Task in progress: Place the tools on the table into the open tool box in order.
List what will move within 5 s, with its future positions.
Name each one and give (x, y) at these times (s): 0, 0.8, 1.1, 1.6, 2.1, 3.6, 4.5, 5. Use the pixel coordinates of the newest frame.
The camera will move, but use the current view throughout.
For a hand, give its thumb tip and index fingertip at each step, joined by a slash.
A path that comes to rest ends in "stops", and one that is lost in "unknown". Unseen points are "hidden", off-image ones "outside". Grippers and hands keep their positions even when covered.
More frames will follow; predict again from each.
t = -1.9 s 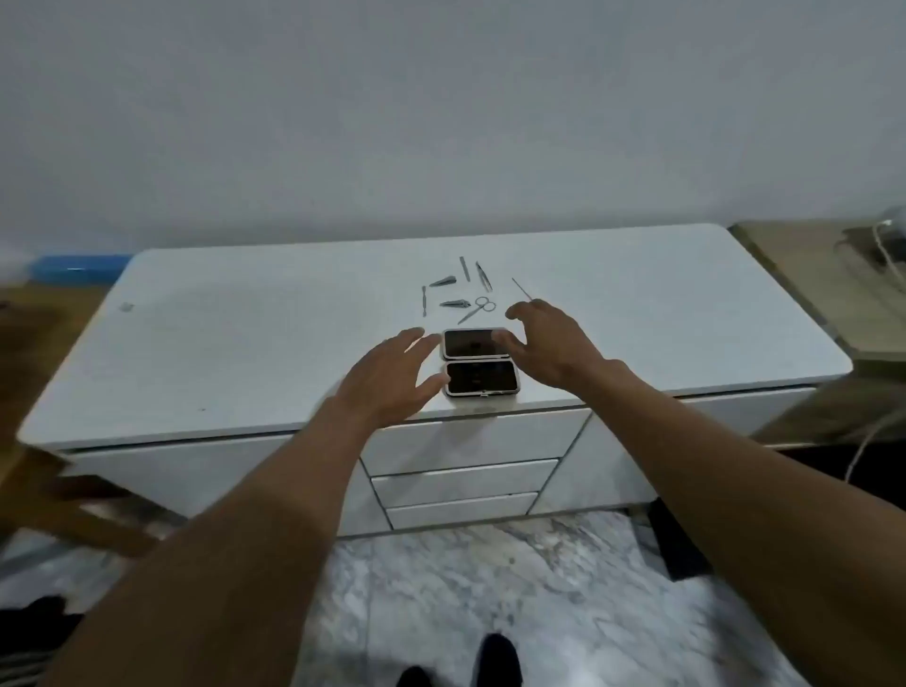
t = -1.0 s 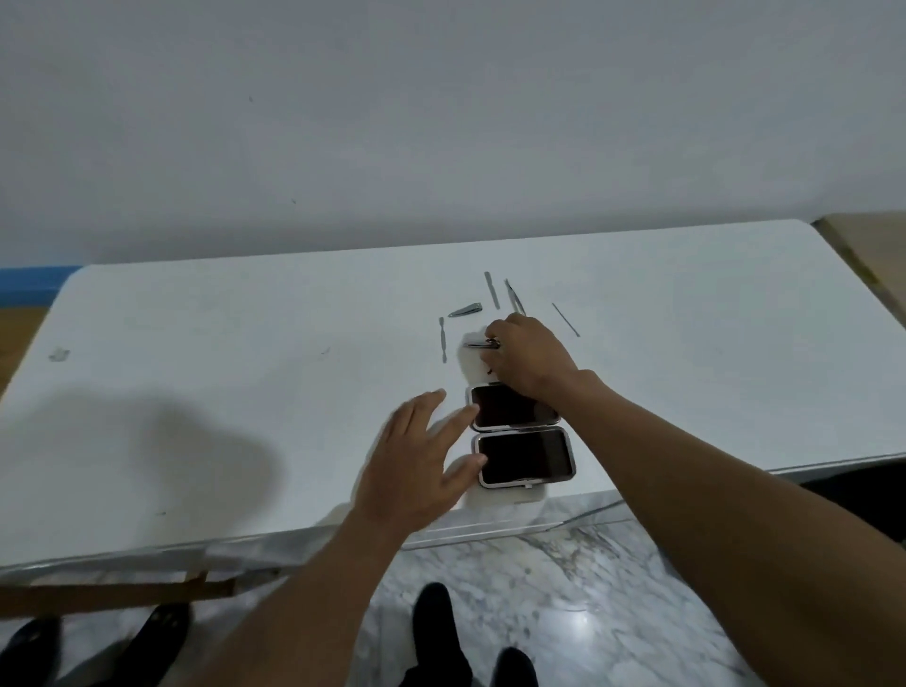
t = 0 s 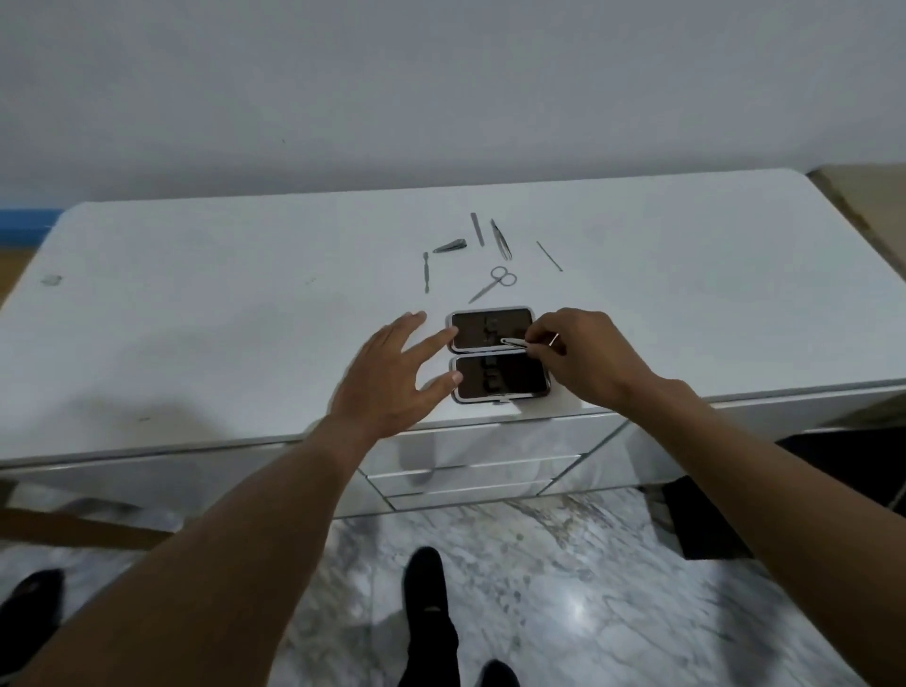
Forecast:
steel nail clipper: (517, 341) (516, 384) (509, 386) (489, 386) stops
steel nail clipper: (450, 246) (450, 246) (450, 246) (450, 246) (450, 246) (520, 360) (510, 361) (493, 362)
right hand: (531, 344)/(529, 341) (536, 379)/(536, 387) (523, 381)/(522, 388) (516, 378)/(496, 377) (510, 336)/(500, 339) (543, 355)/(537, 358) (529, 361)/(522, 360) (512, 362)/(505, 361)

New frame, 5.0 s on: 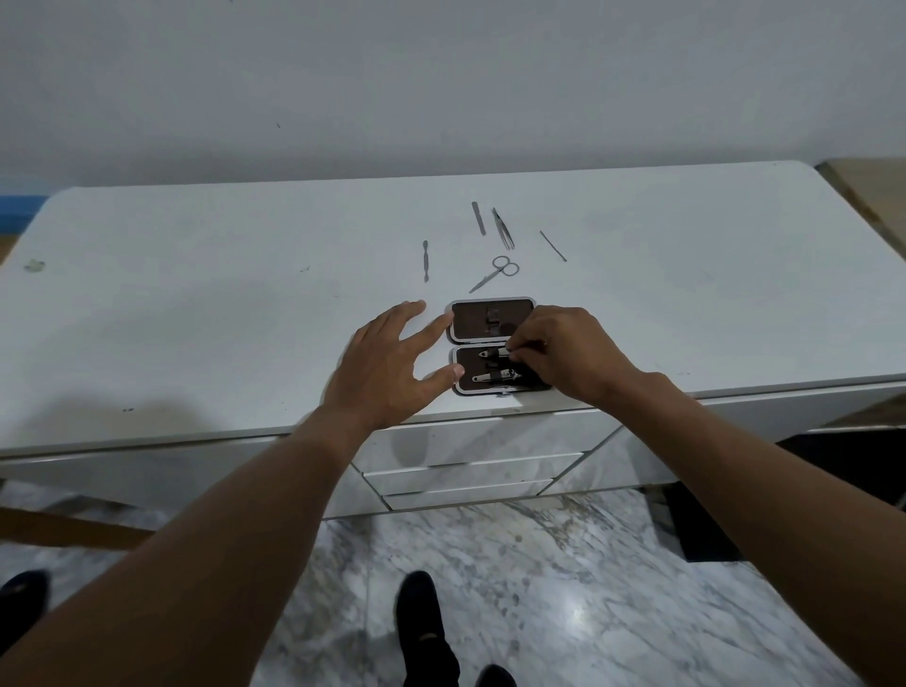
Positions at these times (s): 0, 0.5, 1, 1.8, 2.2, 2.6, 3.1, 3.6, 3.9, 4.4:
small steel scissors: (495, 272) (495, 272) (496, 271) (494, 273) (521, 328) (544, 362) (520, 361) (503, 364) stops
right hand: (516, 352)/(508, 351) (504, 352)/(496, 349) (528, 262)/(522, 271) (525, 274)/(533, 272) (555, 323)/(562, 328) (579, 347)/(595, 356) (551, 344)/(555, 345) (532, 343)/(539, 353) (534, 347)/(537, 358) (534, 346)/(537, 362)

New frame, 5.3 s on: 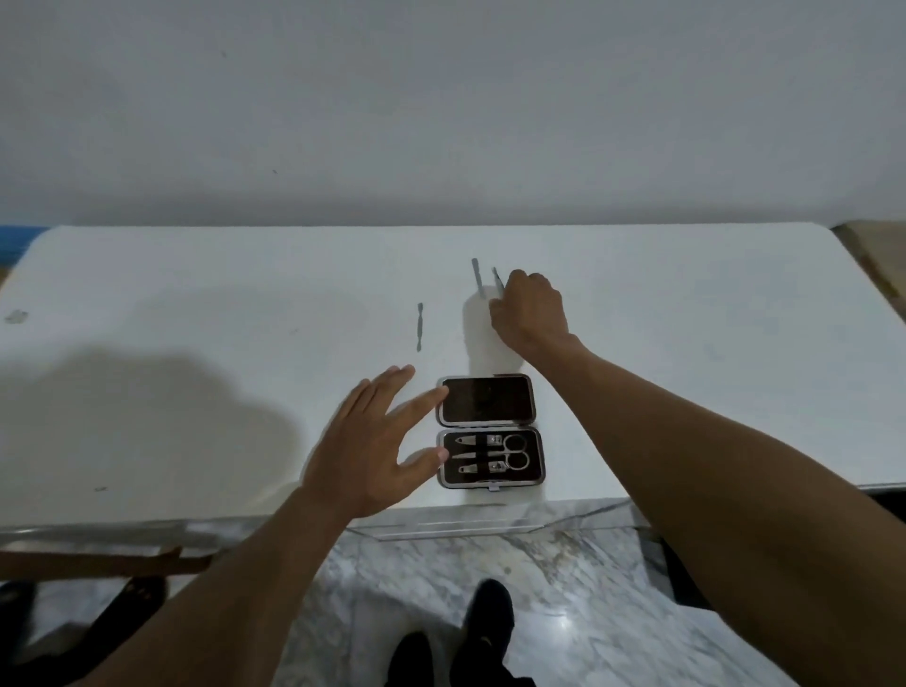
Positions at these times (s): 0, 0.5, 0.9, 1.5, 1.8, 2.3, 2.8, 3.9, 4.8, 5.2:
steel tweezers: (500, 282) (496, 294) (514, 386) (515, 403) (505, 401) (488, 400) stops
right hand: (507, 296)/(514, 294) (515, 307)/(513, 292) (544, 391)/(531, 387) (547, 398)/(532, 396) (541, 397)/(525, 398) (518, 399)/(504, 395) (516, 397)/(499, 395) (493, 314)/(491, 311) (484, 293)/(489, 280) (484, 307)/(488, 289)

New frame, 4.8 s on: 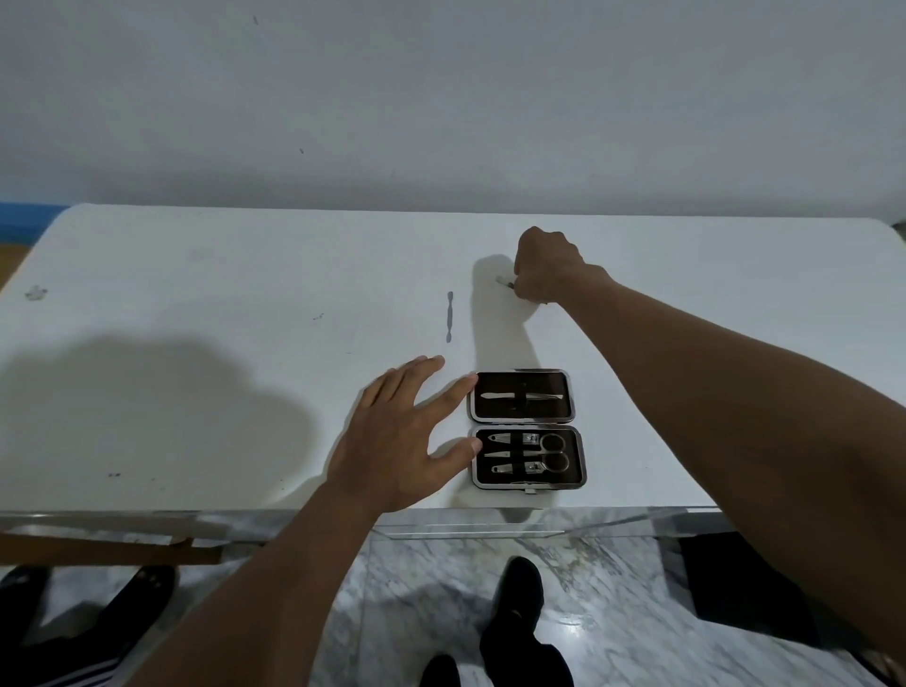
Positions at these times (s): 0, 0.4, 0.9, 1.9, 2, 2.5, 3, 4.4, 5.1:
flat metal nail file: (507, 283) (506, 282) (506, 289) (553, 414) (554, 413) (545, 410) (528, 410) (511, 409) (511, 409)
right hand: (518, 283)/(523, 269) (518, 298)/(521, 279) (529, 295)/(524, 296) (593, 407)/(582, 413) (595, 407)/(583, 414) (584, 409)/(559, 406) (594, 414)/(558, 408) (536, 357)/(528, 360) (471, 298)/(462, 300)

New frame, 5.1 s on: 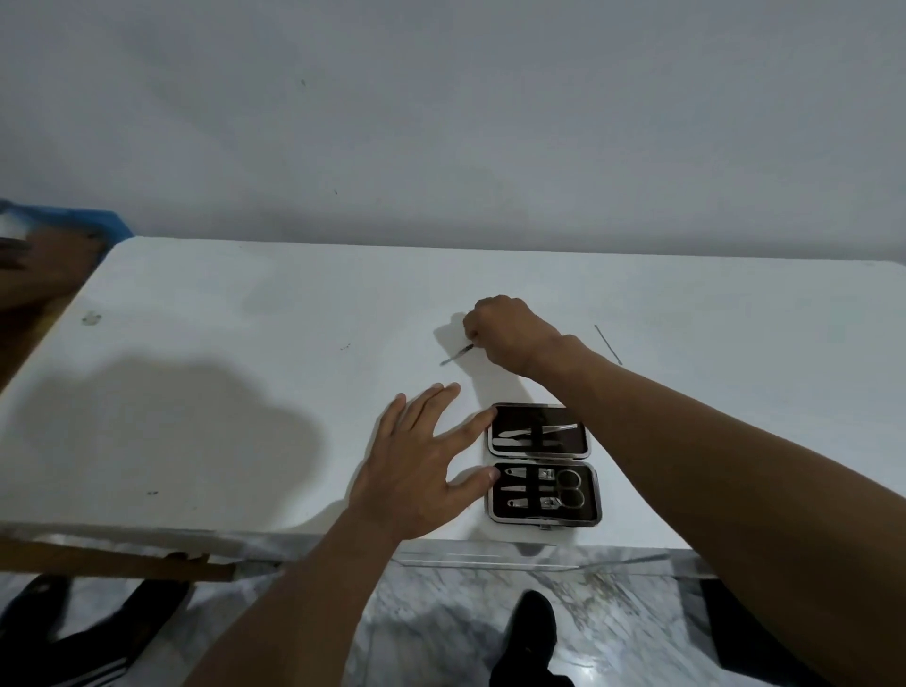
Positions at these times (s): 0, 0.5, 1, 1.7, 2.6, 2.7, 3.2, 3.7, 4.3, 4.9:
double-ended cuticle pusher: (459, 354) (502, 348) (560, 408) (561, 421) (523, 418) stops
thin metal ear pick: (607, 344) (607, 344) (607, 344) (607, 344) (607, 344) (607, 344) (607, 344) (611, 362) (617, 386) (558, 416)
right hand: (489, 333)/(480, 335) (526, 371)/(522, 359) (600, 403)/(577, 402) (609, 420)/(582, 421) (567, 416)/(545, 410) (565, 414)/(547, 413) (623, 355)/(620, 364) (626, 346)/(622, 343) (597, 360)/(618, 362) (598, 417)/(572, 414)

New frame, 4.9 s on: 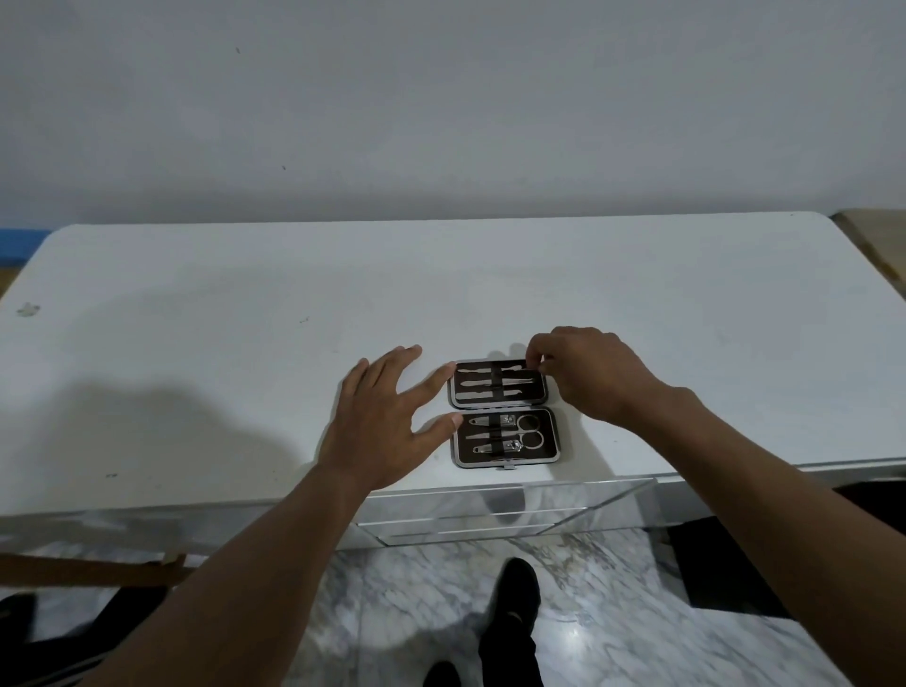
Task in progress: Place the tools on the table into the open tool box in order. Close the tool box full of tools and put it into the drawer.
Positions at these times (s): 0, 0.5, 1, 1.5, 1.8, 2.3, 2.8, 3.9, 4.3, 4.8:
thin metal ear pick: (518, 367) (517, 375) (514, 373) (498, 376) (490, 375) (498, 375) (498, 375) hidden hidden hidden
left hand: (453, 412)/(447, 362) (452, 411)/(446, 362) (454, 411)/(448, 362) (454, 410)/(448, 362) (453, 410)/(447, 361) (452, 412)/(445, 362) (461, 405)/(448, 362) (441, 407)/(455, 378) (472, 436)/(454, 386) (473, 434)/(458, 398)
right hand: (554, 362)/(530, 361) (555, 372)/(527, 368) (549, 364)/(526, 368) (532, 369)/(508, 372) (527, 369)/(500, 369) (541, 357)/(530, 347) (563, 411)/(555, 417) (555, 406)/(538, 370) (536, 438)/(530, 395) (529, 426)/(528, 399)

